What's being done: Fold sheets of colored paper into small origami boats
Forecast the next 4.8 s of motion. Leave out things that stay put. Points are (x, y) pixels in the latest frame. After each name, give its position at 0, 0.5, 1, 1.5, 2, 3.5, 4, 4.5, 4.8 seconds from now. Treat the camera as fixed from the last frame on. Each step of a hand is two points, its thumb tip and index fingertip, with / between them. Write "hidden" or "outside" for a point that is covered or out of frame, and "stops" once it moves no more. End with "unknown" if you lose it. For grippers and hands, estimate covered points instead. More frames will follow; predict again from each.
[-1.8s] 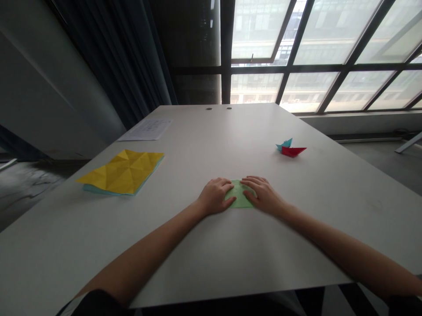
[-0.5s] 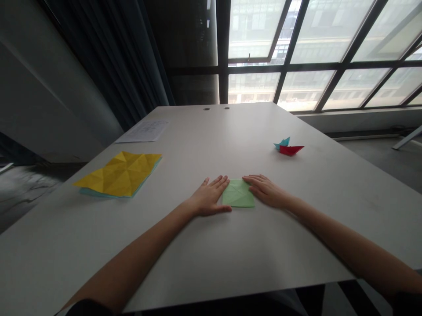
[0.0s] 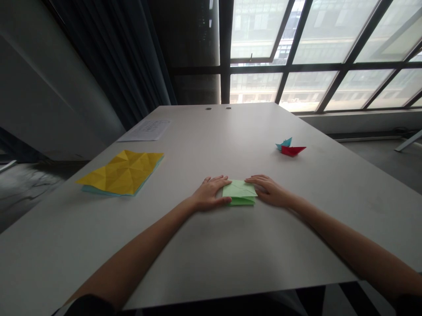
light green origami paper: (239, 192) (236, 187) (244, 187) (243, 182) (242, 180) (239, 188) (239, 189) stops
left hand: (232, 201)/(232, 182) (224, 183)/(227, 182) (234, 210)/(235, 189) (241, 206)/(242, 199) (231, 187)/(227, 191) (200, 175)/(208, 175) (217, 182)/(214, 179) (239, 195)/(231, 178) (243, 209)/(232, 176)
right hand: (255, 192)/(245, 183) (252, 188)/(252, 189) (256, 175)/(258, 177) (257, 175)/(260, 179) (258, 171)/(262, 176) (269, 176)/(265, 176) (260, 181)/(261, 180) (245, 192)/(240, 181) (244, 202)/(236, 179)

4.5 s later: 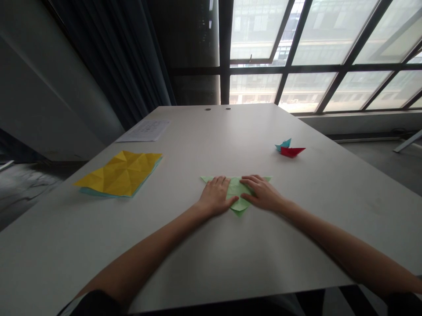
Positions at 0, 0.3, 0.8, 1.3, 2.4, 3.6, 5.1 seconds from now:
left hand: (238, 197)/(230, 180) (242, 211)/(231, 178) (239, 215)/(232, 177) (228, 212)/(218, 177) (228, 183)/(227, 183) (207, 184)/(206, 183) (213, 185)/(208, 181)
right hand: (243, 194)/(239, 183) (243, 204)/(235, 181) (242, 210)/(236, 180) (253, 206)/(250, 177) (258, 202)/(251, 190) (263, 181)/(258, 170) (261, 184)/(260, 181)

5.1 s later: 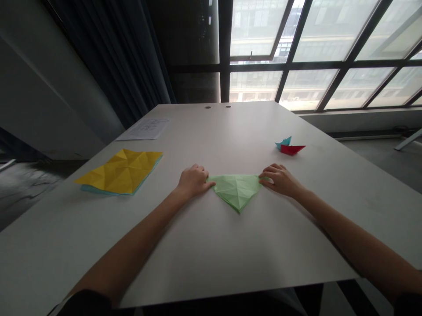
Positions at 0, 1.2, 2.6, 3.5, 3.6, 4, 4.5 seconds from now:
light green origami paper: (237, 190) (236, 192) (237, 193) (239, 183) (238, 182) (236, 175) (239, 171)
left hand: (214, 183)/(209, 179) (238, 204)/(221, 178) (221, 204)/(224, 178) (215, 174)/(213, 172) (215, 171)/(212, 168) (211, 168)/(209, 166) (214, 169)/(213, 167)
right hand: (262, 181)/(260, 179) (251, 203)/(249, 176) (260, 180)/(257, 182) (261, 178)/(260, 179) (260, 178)/(259, 180) (263, 182)/(256, 171) (261, 180)/(262, 161)

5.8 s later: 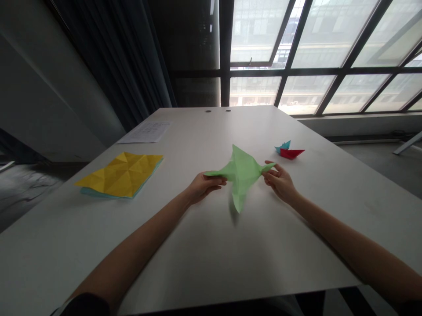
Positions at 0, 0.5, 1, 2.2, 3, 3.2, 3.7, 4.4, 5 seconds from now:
light green origami paper: (241, 174) (243, 183) (241, 190) (240, 186) (244, 174) (242, 173) (239, 185) (235, 183) (236, 172)
left hand: (221, 183)/(223, 176) (232, 189)/(232, 184) (234, 190)/(235, 188) (238, 192)/(239, 187) (216, 173)/(219, 174) (220, 176)/(219, 176) (226, 189)/(224, 193) (221, 179)/(220, 180) (216, 174)/(217, 173)
right hand: (264, 174)/(266, 165) (251, 185)/(253, 177) (247, 192)/(246, 189) (246, 192)/(246, 188) (256, 182)/(257, 179) (257, 181)/(257, 178) (259, 187)/(255, 187) (253, 184)/(252, 181) (260, 176)/(258, 175)

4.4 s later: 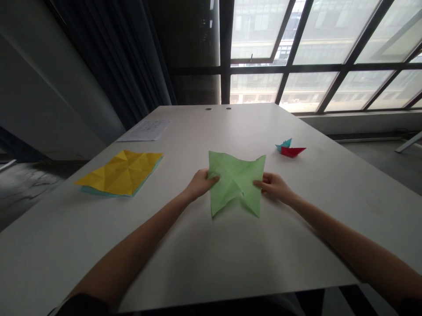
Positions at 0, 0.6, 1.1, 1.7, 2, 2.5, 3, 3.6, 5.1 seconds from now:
light green origami paper: (235, 181) (237, 170) (240, 157) (239, 162) (240, 164) (239, 170) (241, 174) (239, 166) (247, 183)
left hand: (222, 177)/(220, 178) (217, 172)/(218, 172) (209, 168)/(214, 167) (221, 174)/(217, 173) (222, 176)/(220, 175) (221, 179)/(218, 177) (221, 181)/(220, 176) (219, 178)/(207, 154) (228, 193)/(231, 191)
right hand: (254, 182)/(253, 180) (261, 174)/(259, 174) (264, 174)/(262, 168) (261, 175)/(262, 175) (258, 178)/(258, 176) (260, 182)/(260, 178) (261, 182)/(260, 180) (263, 178)/(266, 162) (277, 194)/(257, 181)

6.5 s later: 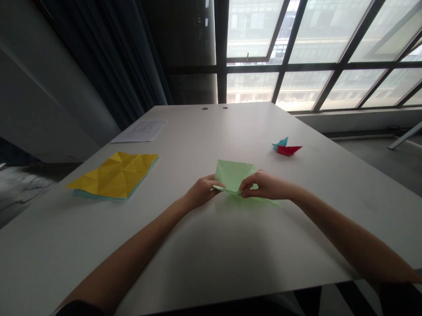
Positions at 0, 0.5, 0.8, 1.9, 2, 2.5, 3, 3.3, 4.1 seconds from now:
light green origami paper: (237, 180) (237, 171) (237, 167) (238, 189) (239, 188) (237, 180) (241, 184) (240, 182) (244, 184)
left hand: (223, 190)/(226, 190) (219, 183)/(221, 179) (218, 181)/(219, 177) (231, 191)/(230, 180) (232, 189)/(227, 172) (233, 186)/(234, 181) (228, 182)/(229, 177) (223, 180)/(225, 179) (227, 188)/(227, 187)
right hand: (243, 197)/(241, 197) (262, 169)/(256, 168) (264, 181)/(257, 166) (246, 193)/(248, 178) (245, 193)/(246, 178) (250, 184)/(253, 180) (248, 188)/(252, 173) (249, 190)/(251, 188) (256, 185)/(255, 184)

